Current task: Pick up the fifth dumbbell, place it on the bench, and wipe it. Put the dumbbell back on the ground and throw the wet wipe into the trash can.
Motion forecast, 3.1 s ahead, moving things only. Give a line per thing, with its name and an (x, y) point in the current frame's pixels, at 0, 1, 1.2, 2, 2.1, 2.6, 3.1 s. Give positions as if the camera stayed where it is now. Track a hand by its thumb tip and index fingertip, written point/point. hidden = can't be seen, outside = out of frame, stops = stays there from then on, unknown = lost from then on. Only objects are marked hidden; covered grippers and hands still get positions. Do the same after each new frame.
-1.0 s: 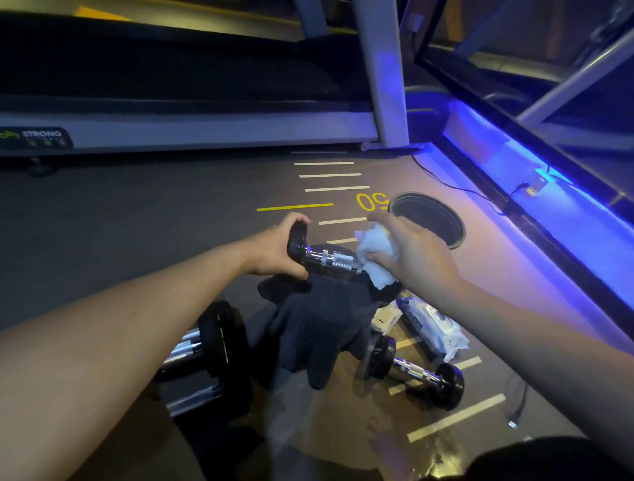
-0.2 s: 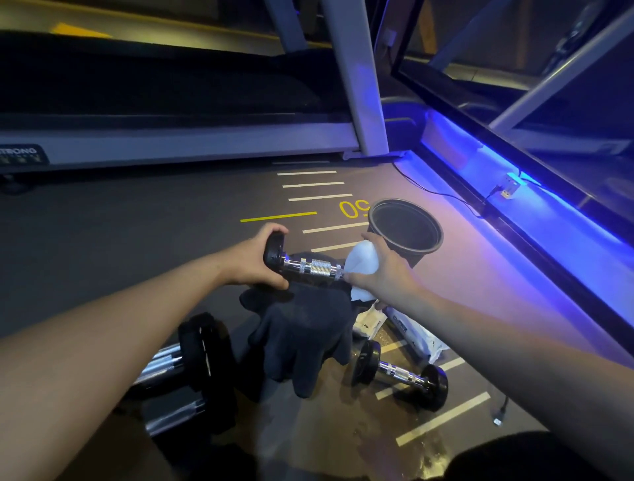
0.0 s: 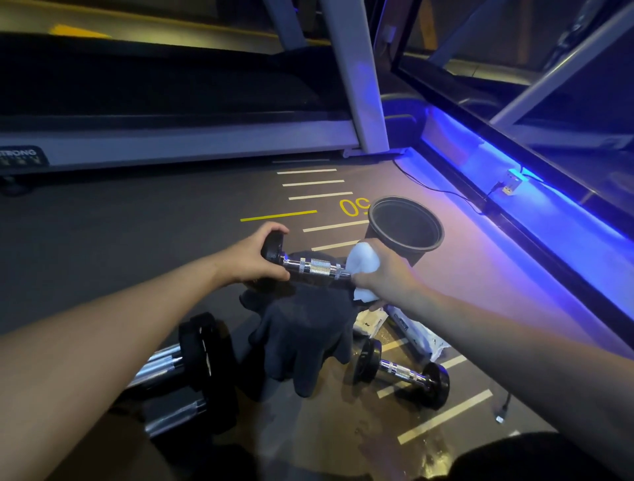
small black dumbbell with chrome handle: (317, 267) (454, 356) (441, 378) (405, 415) (404, 414) (403, 422) (403, 422)
white wet wipe: (363, 266) (508, 368) (485, 385) (440, 424) (439, 424) (447, 406) (474, 369)
left hand: (292, 277)/(289, 234) (420, 363)/(425, 322) (414, 387)/(416, 342) (373, 418)/(389, 385) (374, 421)/(387, 387) (378, 408)/(386, 372) (395, 359)/(411, 324)
right hand: (356, 278)/(358, 246) (498, 376)/(497, 347) (475, 397)/(476, 371) (432, 437)/(434, 414) (432, 435)/(434, 412) (441, 420)/(441, 392) (458, 379)/(454, 338)

